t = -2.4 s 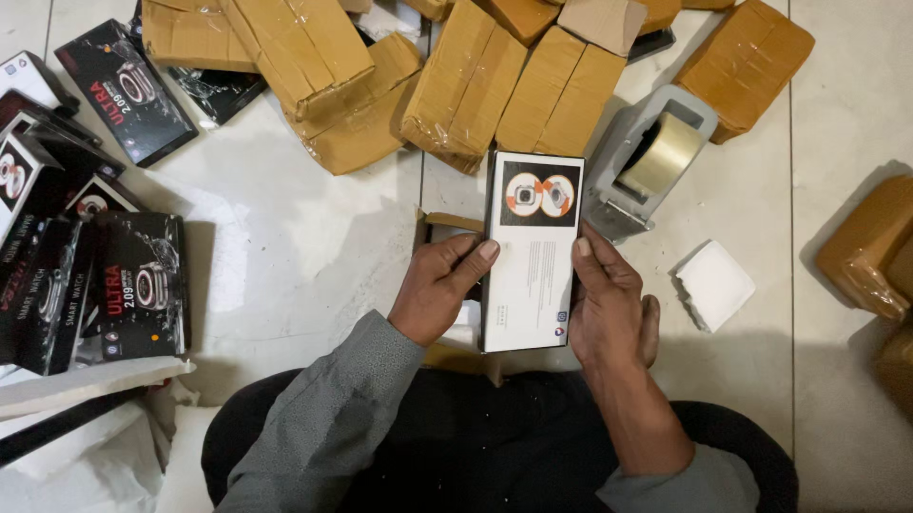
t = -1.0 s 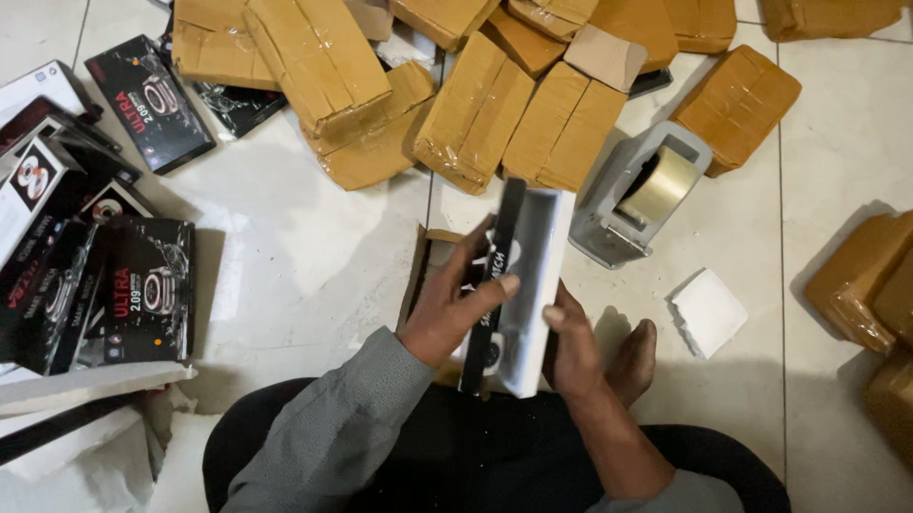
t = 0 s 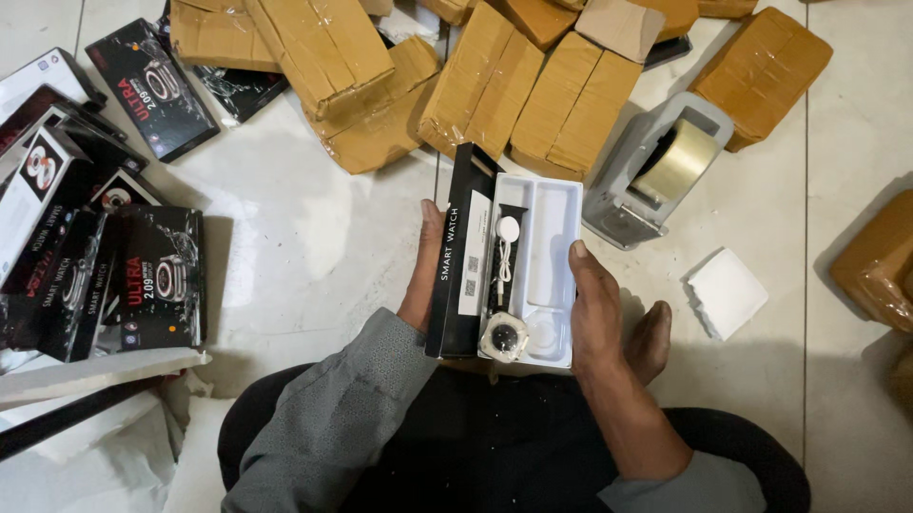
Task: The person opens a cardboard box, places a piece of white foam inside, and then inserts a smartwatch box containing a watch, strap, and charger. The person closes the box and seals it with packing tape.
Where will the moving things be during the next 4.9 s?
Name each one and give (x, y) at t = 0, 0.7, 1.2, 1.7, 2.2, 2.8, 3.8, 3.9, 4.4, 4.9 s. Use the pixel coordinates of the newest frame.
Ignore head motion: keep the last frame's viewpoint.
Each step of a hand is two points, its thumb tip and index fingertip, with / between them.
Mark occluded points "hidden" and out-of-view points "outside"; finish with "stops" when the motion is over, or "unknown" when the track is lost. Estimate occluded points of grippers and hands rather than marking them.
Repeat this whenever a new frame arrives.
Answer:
black smartwatch box lid: (459, 254) (452, 231) (353, 213) (357, 230) stops
white smartwatch box tray: (536, 271) (554, 251) (566, 225) (543, 241) (537, 234) (508, 204) (539, 233) (551, 254) (563, 264) (570, 260)
smartwatch body: (504, 338) (561, 319) (544, 289) (552, 309) (542, 303) (530, 286) (646, 275) (667, 271) hidden hidden
long black watch strap: (505, 256) (534, 240) (543, 211) (528, 233) (517, 226) (486, 197) (528, 225) (546, 243) (592, 278) hidden
black watch strap with buckle: hidden hidden hidden hidden hidden (485, 216) hidden hidden (614, 290) hidden
white charging cable: (505, 249) (542, 229) (553, 207) (537, 216) (525, 213) (495, 184) (531, 203) hidden hidden hidden
white paper leaflet: (475, 254) (447, 270) hidden hidden hidden hidden hidden hidden hidden hidden
left hand: (425, 200)/(499, 209) (473, 229)/(438, 161) (392, 223)/(308, 155) (529, 246)/(544, 237) (512, 246)/(544, 243) (489, 217)/(521, 216) (530, 242)/(564, 241) (555, 254)/(578, 260) (579, 277)/(574, 278) (523, 236)/(533, 230)
right hand: (579, 247)/(557, 242) (595, 245)/(581, 231) (606, 239)/(594, 219) (583, 244)/(569, 223) (609, 249)/(592, 221) (506, 304)/(550, 266) (653, 238)/(644, 234) (679, 232)/(669, 230) (664, 246)/(669, 221) (583, 267)/(597, 258)

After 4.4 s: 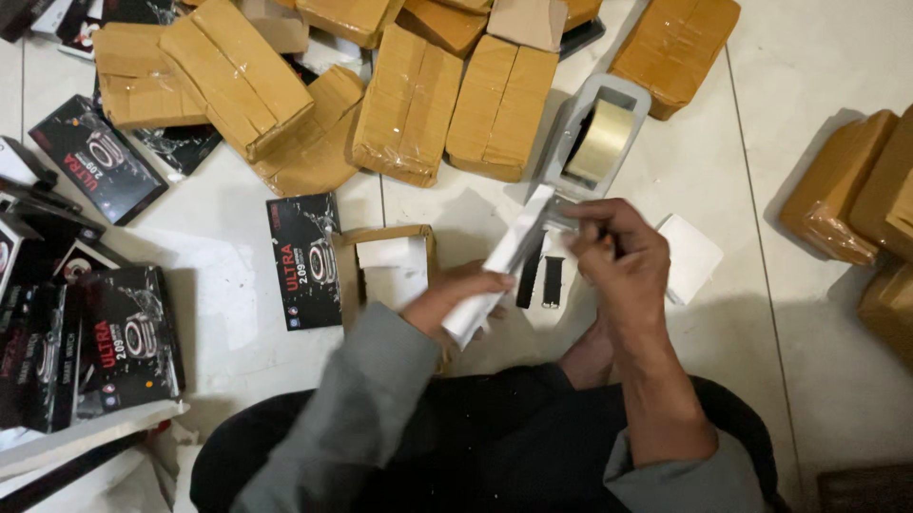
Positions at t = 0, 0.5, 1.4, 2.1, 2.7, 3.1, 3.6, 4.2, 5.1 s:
white smartwatch box tray: (499, 265) (501, 261) (504, 288) (497, 291) (497, 287) (500, 278) (495, 286) (504, 296) (530, 307)
smartwatch body: hidden hidden (524, 241) (503, 233) (518, 229) (511, 241) (530, 244) (522, 242) (508, 248)
left hand: (511, 276)/(518, 276) (446, 246)/(463, 237) (491, 272)/(486, 269) (488, 269)/(481, 273) (484, 266)/(486, 265) (479, 260)/(480, 259) (478, 263)/(481, 260) (489, 272)/(492, 263) (513, 300)/(514, 268)
right hand: (574, 234)/(575, 209) (513, 265)/(532, 253) (542, 234)/(541, 225) (513, 265)/(505, 203) (517, 245)/(515, 200) (513, 253)/(507, 241) (542, 233)/(527, 234) (515, 252)/(543, 200) (493, 253)/(529, 226)

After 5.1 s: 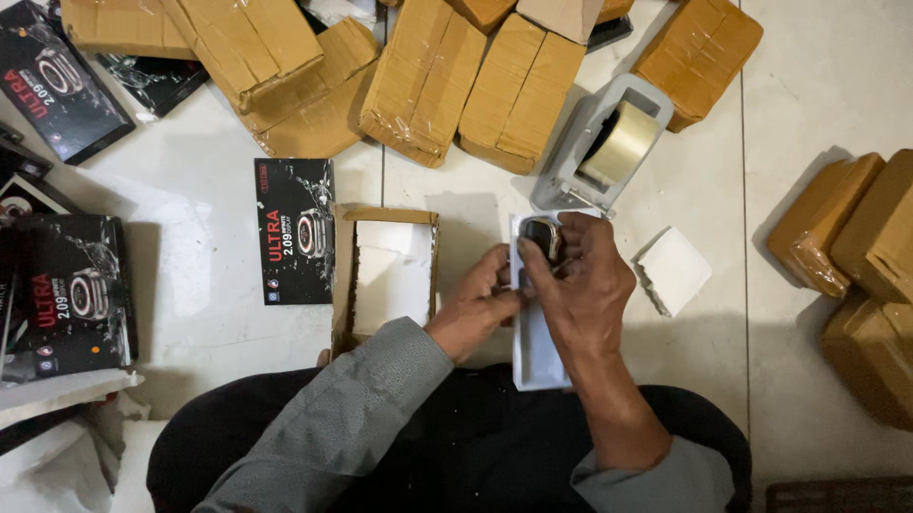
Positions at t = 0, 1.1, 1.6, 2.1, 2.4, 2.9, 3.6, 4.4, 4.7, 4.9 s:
white smartwatch box tray: (545, 302) (425, 205) (434, 212) (455, 219) (472, 236) (423, 193) (443, 214) (446, 207) (425, 196) (428, 197)
smartwatch body: (539, 239) (389, 141) (399, 150) (423, 160) (450, 176) (382, 140) (407, 153) (408, 144) (384, 141) (387, 142)
long black watch strap: hidden (529, 262) (537, 260) (494, 242) (492, 244) (452, 200) (467, 223) (471, 224) (455, 212) (458, 213)
black watch strap with buckle: hidden (542, 288) (542, 288) (542, 288) (544, 283) (546, 278) (540, 222) (473, 225) (455, 212) (459, 214)
white charging cable: hidden hidden hidden hidden hidden (524, 257) (524, 257) (524, 257) (524, 257) (522, 238)
left hand: (530, 293)/(532, 260) (401, 167)/(403, 150) (409, 179)/(408, 160) (431, 193)/(433, 175) (452, 209)/(454, 195) (394, 173)/(397, 153) (415, 184)/(418, 167) (414, 182)/(419, 163) (397, 176)/(401, 155) (401, 178)/(402, 158)
right hand: (524, 243)/(565, 220) (585, 239)/(588, 228) (525, 271)/(551, 274) (507, 264)/(516, 258) (499, 265)/(517, 260) (544, 272)/(581, 261) (569, 212)/(563, 218) (517, 269)/(495, 238) (537, 258)/(555, 260) (517, 253)/(540, 251)

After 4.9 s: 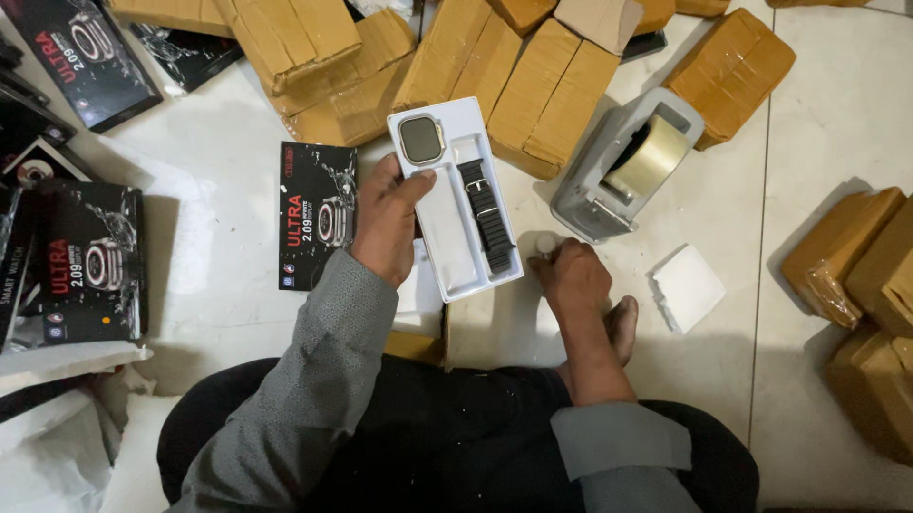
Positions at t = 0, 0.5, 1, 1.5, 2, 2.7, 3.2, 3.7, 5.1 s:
black smartwatch box lid: (317, 215) (317, 215) (317, 215) (317, 215) (317, 215) (317, 215) (317, 215) (278, 175) (477, 267)
white smartwatch box tray: (455, 198) (490, 229) (509, 237) (495, 209) (514, 246) (528, 249) (587, 205) (614, 208) (667, 196)
smartwatch body: (419, 140) (470, 164) (486, 173) (461, 149) (507, 182) (509, 183) (586, 131) (624, 129) (677, 115)
long black watch strap: (485, 217) (514, 251) (536, 259) (523, 225) (529, 274) (550, 272) (597, 245) (628, 250) (677, 242)
black watch strap with buckle: (486, 218) (515, 251) (536, 258) (525, 225) (531, 275) (552, 275) (596, 244) (625, 247) (673, 237)
white charging cable: (545, 247) (575, 246) (558, 220) (523, 237) (526, 273) (515, 289) (560, 247) (607, 257) (659, 253)
open cardboard box with foam lining: (415, 299) (415, 299) (415, 299) (415, 299) (415, 299) (415, 299) (415, 299) (415, 299) (373, 228)
left hand: (430, 177)/(432, 156) (465, 200)/(468, 180) (481, 209)/(488, 191) (461, 186)/(471, 169) (497, 210)/(507, 201) (496, 208)/(510, 212) (283, 137)/(239, 121) (331, 190)/(208, 144) (479, 247)/(431, 196)
right hand: (533, 261)/(555, 260) (579, 237)/(591, 213) (593, 228)/(587, 224) (554, 260)/(556, 246) (569, 264)/(554, 251) (555, 256)/(553, 246) (614, 220)/(601, 218) (647, 225)/(633, 228) (706, 217)/(685, 216)

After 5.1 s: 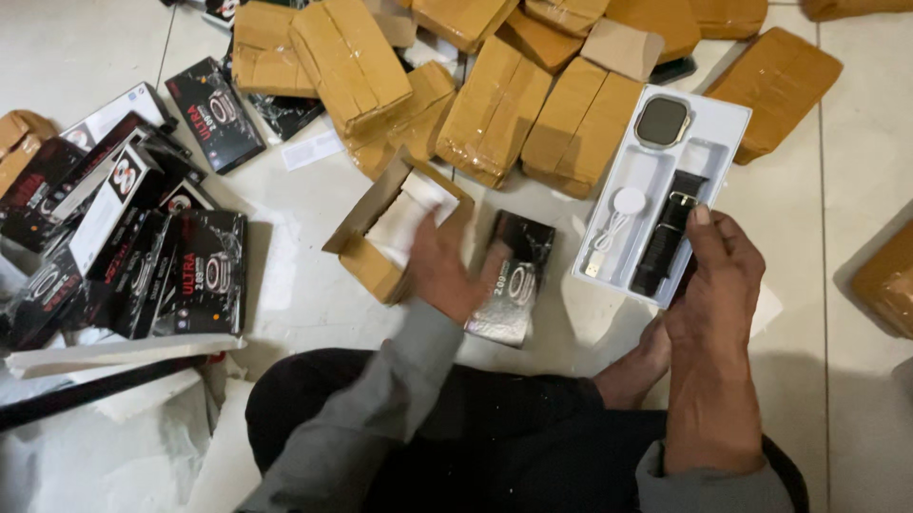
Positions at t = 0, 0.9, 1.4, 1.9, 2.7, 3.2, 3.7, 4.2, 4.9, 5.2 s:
black smartwatch box lid: (511, 278) (511, 278) (511, 278) (511, 278) (511, 278) (511, 278) (511, 278) (511, 278) (493, 241) (485, 222)
white smartwatch box tray: (662, 195) (646, 203) (634, 196) (593, 202) (527, 233) (530, 225) (527, 223) (573, 216) (645, 191) (553, 224)
smartwatch body: (662, 121) (639, 131) (625, 124) (576, 138) (519, 166) (519, 165) (513, 161) (562, 149) (650, 116) (545, 157)
long black watch strap: (666, 234) (652, 238) (639, 230) (607, 227) (541, 261) (551, 250) (549, 250) (588, 267) (636, 267) (562, 279)
black watch strap with buckle: (668, 231) (653, 234) (640, 226) (607, 224) (541, 258) (551, 244) (550, 244) hidden hidden hidden
white charging cable: (613, 228) (601, 232) (586, 227) (558, 234) (493, 298) (494, 292) (495, 287) (537, 249) (596, 217) (516, 247)
white paper leaflet: (311, 150) (311, 150) (311, 150) (320, 118) (508, 227) (505, 233) (519, 235) (570, 228) (640, 203) (550, 230)
open cardboard box with foam lining: (401, 228) (261, 241) (314, 269) (344, 239) stops
left hand: (500, 252)/(458, 208) (222, 209)/(173, 192) (324, 265)/(308, 266) (326, 153)/(299, 127) (490, 222)/(492, 225) (491, 244)/(500, 231) (499, 245)/(508, 234) (358, 180)/(361, 161) (526, 248)/(468, 180) (508, 227)/(458, 166)
right hand: (701, 212)/(682, 213) (681, 214)/(669, 218) (667, 207)/(654, 210) (626, 206)/(616, 206) (557, 238)/(546, 236) (561, 231)/(553, 238) (558, 230)/(547, 231) (589, 224)/(588, 219) (660, 204)/(658, 202) (568, 228)/(571, 214)

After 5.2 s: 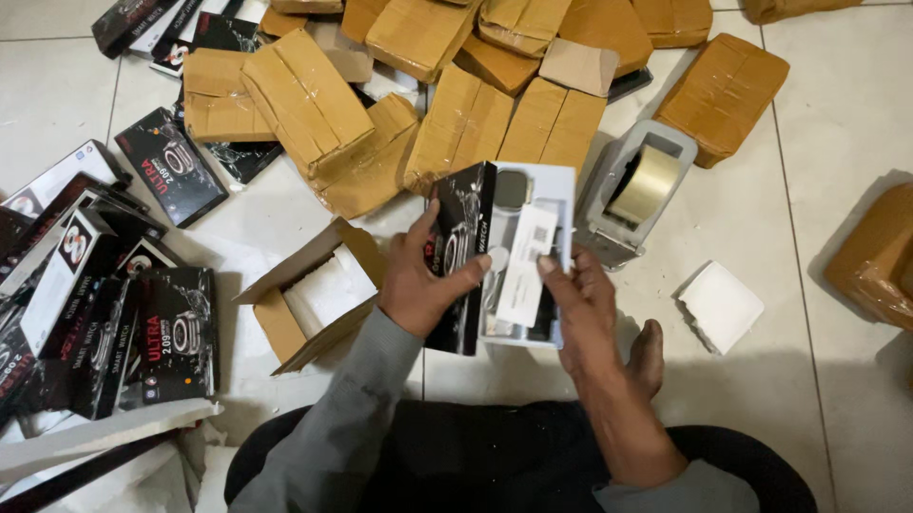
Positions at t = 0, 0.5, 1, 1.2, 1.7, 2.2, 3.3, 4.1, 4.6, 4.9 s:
black smartwatch box lid: (459, 256) (413, 245) (443, 234) (476, 232) (480, 218) (567, 263) (476, 296) (452, 323) (449, 330) (439, 336)
white smartwatch box tray: (528, 255) (561, 233) (560, 237) (539, 257) (533, 285) (555, 296) hidden (484, 366) (485, 371) hidden
smartwatch body: (512, 190) (588, 173) (591, 177) (561, 197) (578, 248) hidden hidden hidden hidden hidden
long black watch strap: (544, 311) (542, 294) (547, 286) (520, 301) (515, 318) hidden hidden hidden hidden hidden
black watch strap with buckle: hidden hidden (563, 271) (542, 278) (540, 304) hidden hidden hidden hidden hidden
white charging cable: (494, 282) (516, 247) (509, 249) (506, 250) hidden hidden hidden hidden hidden hidden
white paper leaflet: (526, 265) (546, 255) (541, 255) (512, 275) (513, 292) hidden hidden hidden hidden hidden
left hand: (484, 265)/(426, 205) (431, 230)/(403, 211) (460, 241)/(430, 189) (484, 246)/(482, 191) (465, 223)/(484, 200) (545, 323)/(556, 215) (512, 338)/(477, 227) (505, 286)/(453, 217) (496, 296)/(448, 245) (482, 273)/(434, 252)
right hand: (544, 259)/(544, 243) (562, 265)/(568, 239) (562, 259)/(565, 240) (532, 279)/(536, 258) (525, 297)/(531, 285) (523, 294)/(545, 268) (512, 295)/(522, 259) (500, 292)/(474, 258) (490, 320)/(476, 266) (469, 321)/(455, 293)

